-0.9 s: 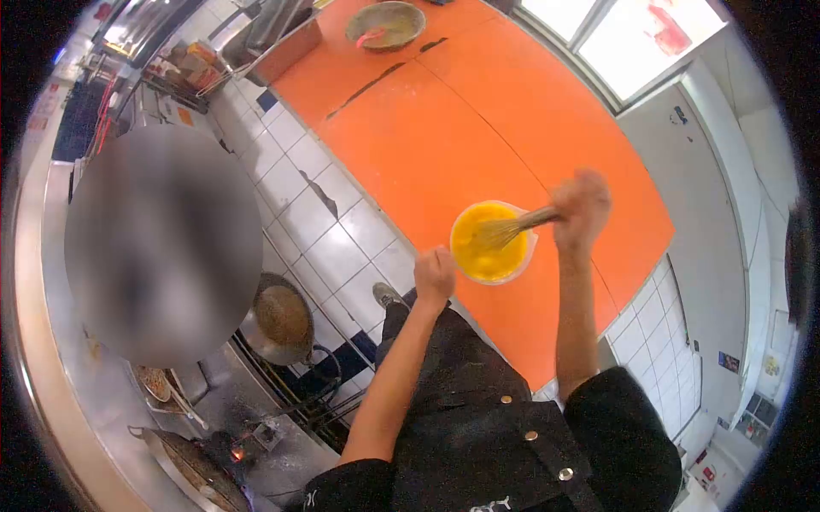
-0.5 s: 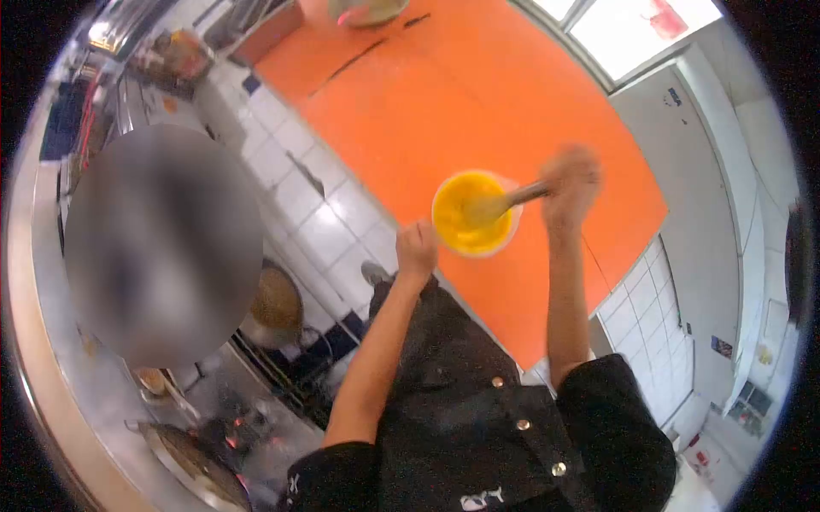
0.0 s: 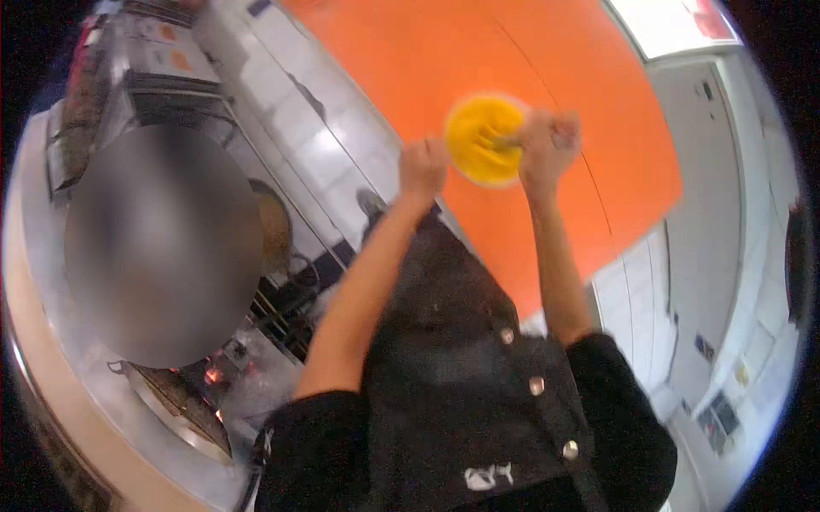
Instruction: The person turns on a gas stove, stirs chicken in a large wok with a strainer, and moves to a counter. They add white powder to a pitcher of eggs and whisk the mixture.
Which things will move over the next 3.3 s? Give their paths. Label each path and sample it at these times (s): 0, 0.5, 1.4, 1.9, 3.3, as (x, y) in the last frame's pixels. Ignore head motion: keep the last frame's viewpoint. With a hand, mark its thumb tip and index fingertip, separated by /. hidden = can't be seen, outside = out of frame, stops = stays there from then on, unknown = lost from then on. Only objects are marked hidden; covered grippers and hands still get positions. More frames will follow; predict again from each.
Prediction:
metal whisk: (515, 140) (557, 137) (557, 124) (504, 129) (527, 138)
left hand: (435, 138)/(432, 155) (436, 137)/(434, 154) (434, 135)/(435, 157) (437, 135)/(435, 153) (450, 142)/(455, 147)
right hand: (533, 88)/(545, 115) (632, 91)/(629, 112) (637, 89)/(627, 111) (562, 78)/(553, 100) (578, 104)/(570, 127)

